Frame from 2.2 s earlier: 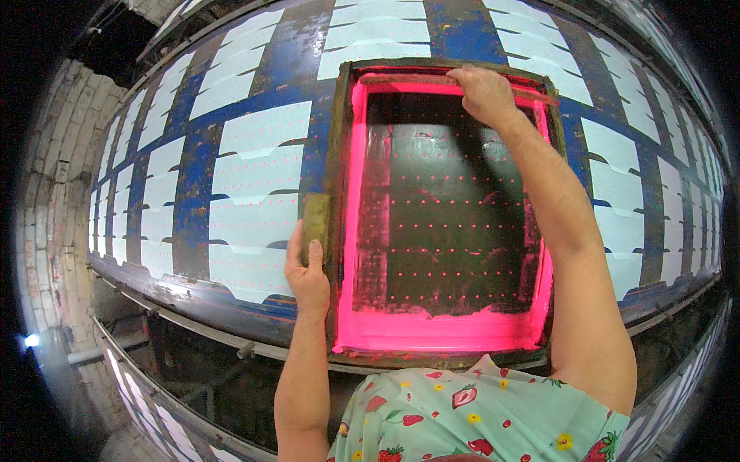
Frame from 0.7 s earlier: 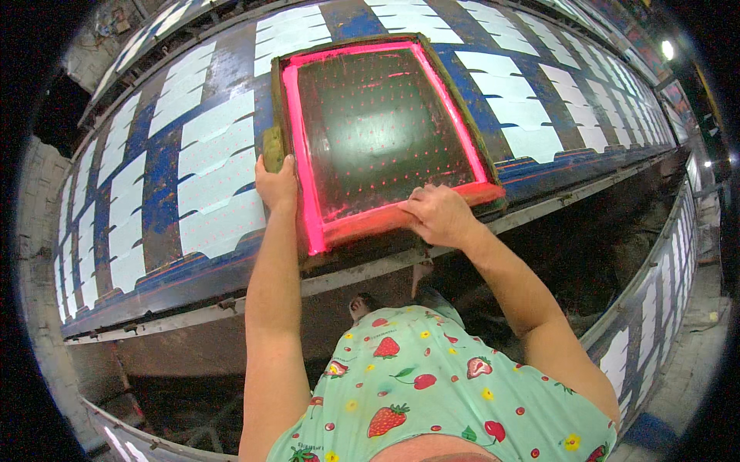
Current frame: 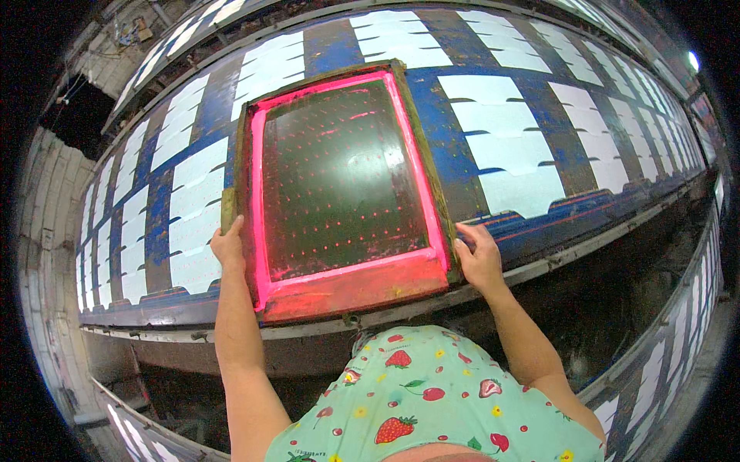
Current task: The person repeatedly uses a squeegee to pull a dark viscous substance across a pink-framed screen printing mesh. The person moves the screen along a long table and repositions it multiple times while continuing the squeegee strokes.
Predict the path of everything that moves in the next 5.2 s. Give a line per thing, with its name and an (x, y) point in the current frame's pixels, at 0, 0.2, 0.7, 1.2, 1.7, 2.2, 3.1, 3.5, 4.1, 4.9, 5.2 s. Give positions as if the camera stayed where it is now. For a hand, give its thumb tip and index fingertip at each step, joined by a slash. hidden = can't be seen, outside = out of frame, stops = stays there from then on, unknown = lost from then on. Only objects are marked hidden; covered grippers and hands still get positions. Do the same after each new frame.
wooden screen printing frame with pink-edged mesh: (338, 182) (336, 178) (342, 179) (404, 156) (495, 145) (508, 147) (509, 150) (504, 149) (500, 146) (501, 150) (505, 154)
ink-stained wooden squeegee: (354, 290) (354, 293) (357, 294) (433, 266) (531, 247) (541, 241) (545, 235) (534, 194) (490, 80) (495, 88) (523, 145)
left hand: (241, 218)/(236, 221) (241, 219)/(237, 220) (241, 222)/(239, 222) (284, 191)/(277, 189) (407, 174)/(391, 172) (423, 174)/(407, 175) (427, 163)/(409, 156) (426, 167)/(408, 158) (422, 176)/(403, 170) (418, 176)/(400, 168) (419, 167)/(400, 161)
right hand: (457, 241)/(459, 227) (455, 247)/(454, 239) (463, 243)/(458, 238) (516, 218)/(515, 212) (573, 209)/(572, 204) (582, 213)/(584, 200) (557, 235)/(544, 225) (540, 201)/(527, 185) (485, 86)/(474, 80) (492, 93)/(478, 89) (522, 150)/(509, 145)

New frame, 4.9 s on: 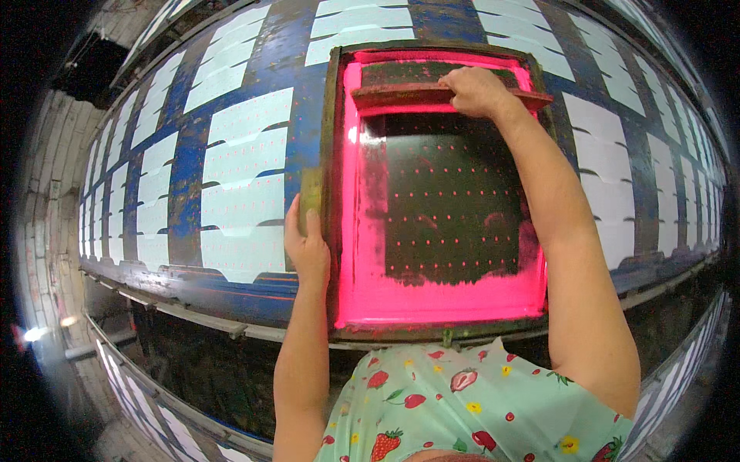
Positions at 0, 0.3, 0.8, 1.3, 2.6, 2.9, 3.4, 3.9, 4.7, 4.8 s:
wooden screen printing frame with pink-edged mesh: (444, 182) (444, 191) (454, 192) (443, 169) (509, 178) (573, 184) (610, 191) (614, 200) stops
ink-stained wooden squeegee: (453, 95) (467, 183) (460, 300) (464, 323) (498, 306) (561, 296) (598, 289) (602, 290) (614, 280) (614, 283)
left hand: (311, 210)/(300, 195) (314, 200)/(302, 185) (326, 188)/(307, 178) (319, 190)/(301, 187) (357, 191)/(343, 181) (463, 191)/(444, 182) (538, 201)/(521, 192) (537, 201)/(519, 195) (542, 196)/(519, 186) (539, 197)/(520, 185)
right hand: (459, 97)/(443, 89) (474, 189)/(458, 177) (459, 307)/(452, 292) (487, 328)/(494, 307) (584, 268)/(583, 258) (619, 262)/(617, 253) (636, 262)/(634, 254) (640, 270)/(645, 258) (619, 285)/(612, 275) (621, 290)/(613, 280)

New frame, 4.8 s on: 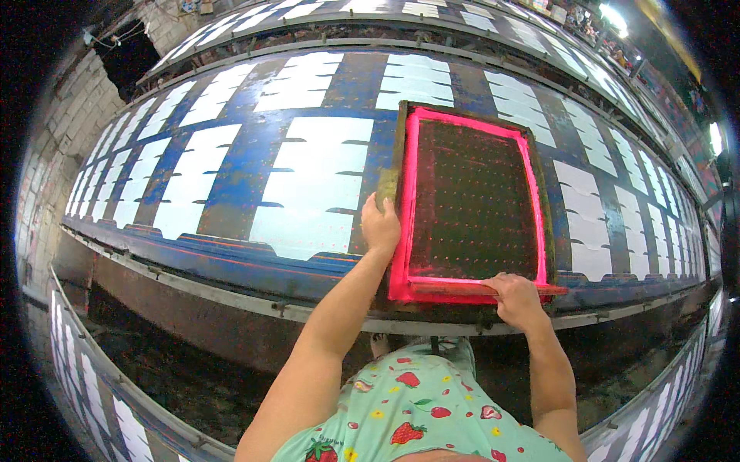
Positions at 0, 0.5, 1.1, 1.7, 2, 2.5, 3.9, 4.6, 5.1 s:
wooden screen printing frame with pink-edged mesh: (476, 203) (473, 196) (472, 200) (468, 198) (471, 202) (470, 211) (478, 211) (535, 203) (583, 220)
ink-stained wooden squeegee: (488, 288) (484, 277) (479, 155) (474, 126) (478, 159) (484, 270) (466, 306) (532, 295) (582, 301)
left hand: (386, 199)/(374, 194) (385, 198)/(374, 191) (375, 205)/(366, 199) (374, 204)/(367, 200) (375, 200)/(367, 196) (378, 193)/(366, 186) (373, 202)/(363, 199) (449, 191)/(436, 184) (536, 221)/(526, 214)
right hand: (500, 296)/(486, 284) (493, 282)/(481, 266) (480, 157)/(471, 148) (477, 126)/(467, 119) (481, 160)/(473, 155) (479, 275)/(471, 266) (539, 268)/(535, 267) (583, 260)/(581, 252) (612, 273)/(611, 268)

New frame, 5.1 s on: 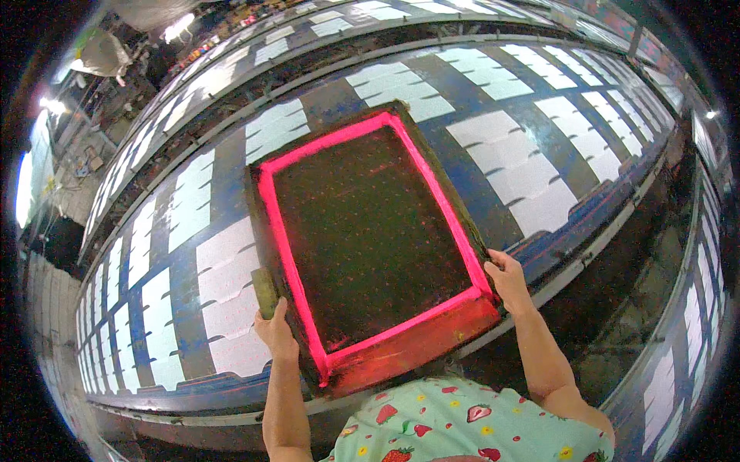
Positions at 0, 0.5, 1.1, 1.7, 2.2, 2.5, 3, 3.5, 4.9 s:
wooden screen printing frame with pink-edged mesh: (368, 243) (386, 238) (385, 247) (380, 251) (382, 243) (377, 238) (382, 242) (386, 250) (392, 239)
ink-stained wooden squeegee: (414, 349) (428, 337) (424, 326) (413, 296) (366, 175) (350, 148) (368, 186) (424, 303) (437, 341)
left hand: (281, 300)/(273, 296) (300, 292)/(291, 290) (302, 284)/(294, 286) (294, 288)/(284, 282) (291, 299)/(282, 293) (291, 302)/(283, 295) (290, 297)/(281, 290) (292, 284)/(283, 282) (297, 295)/(288, 293)
right hand: (485, 264)/(487, 252) (489, 281)/(491, 259) (437, 325)/(424, 318) (427, 294)/(406, 285) (373, 174)/(359, 170) (358, 147)/(346, 145) (375, 186)/(364, 182) (431, 302)/(418, 299) (500, 265)/(500, 258)

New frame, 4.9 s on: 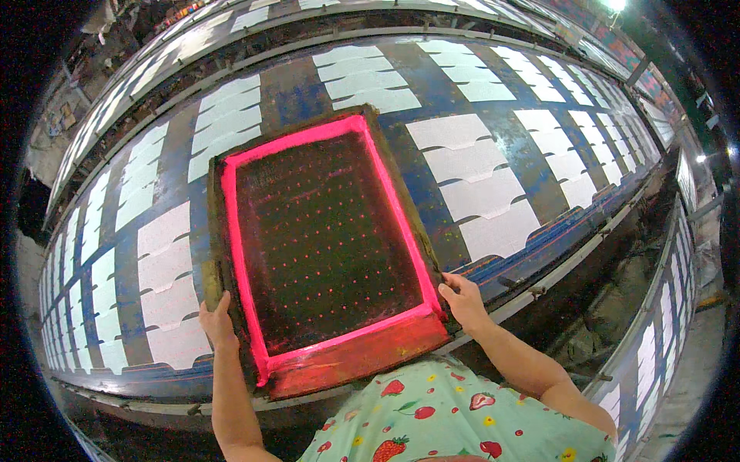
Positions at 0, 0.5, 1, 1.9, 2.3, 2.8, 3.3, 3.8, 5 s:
wooden screen printing frame with pink-edged mesh: (324, 245) (349, 228) (440, 198) (472, 195) (475, 201) (475, 199) (471, 192) (467, 186) (479, 193)
ink-stained wooden squeegee: (361, 358) (461, 315) (605, 228) (627, 220) (601, 255) (579, 239) (503, 126) (466, 101) (620, 299)
left hand: (225, 293)/(218, 289) (233, 276)/(225, 272) (362, 237)/(342, 234) (406, 228)/(388, 229) (404, 221)/(384, 217) (406, 222)/(388, 217) (403, 233)/(383, 229) (402, 239)/(384, 233) unknown
right hand: (439, 286)/(442, 276) (472, 262)/(469, 250) (536, 233)/(536, 218) (540, 281)/(530, 267) (533, 266)/(521, 260) (523, 251)/(510, 241) (461, 139)/(450, 133) (447, 106)/(432, 100) (519, 274)/(515, 261)

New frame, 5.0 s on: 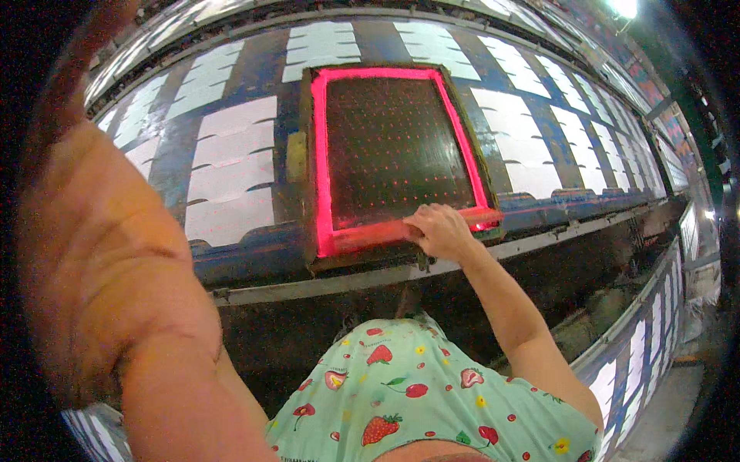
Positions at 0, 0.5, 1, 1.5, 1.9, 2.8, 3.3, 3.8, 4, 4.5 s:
wooden screen printing frame with pink-edged mesh: (393, 156) (393, 156) (393, 156) (395, 155) (397, 155) (504, 146) (516, 151) stops
ink-stained wooden squeegee: (416, 229) (553, 223) (624, 157) (442, 215) (446, 211) (568, 195) (579, 197) (581, 191) (574, 192) (570, 190)
right hand: (412, 238)/(409, 223) (435, 255)/(430, 233) (497, 218)/(495, 202) (490, 221)/(485, 216) (493, 213)/(487, 211) (564, 197)/(561, 194) (573, 202)/(571, 195) (560, 223)/(552, 209) (554, 212)/(544, 203) (554, 211)/(545, 200)

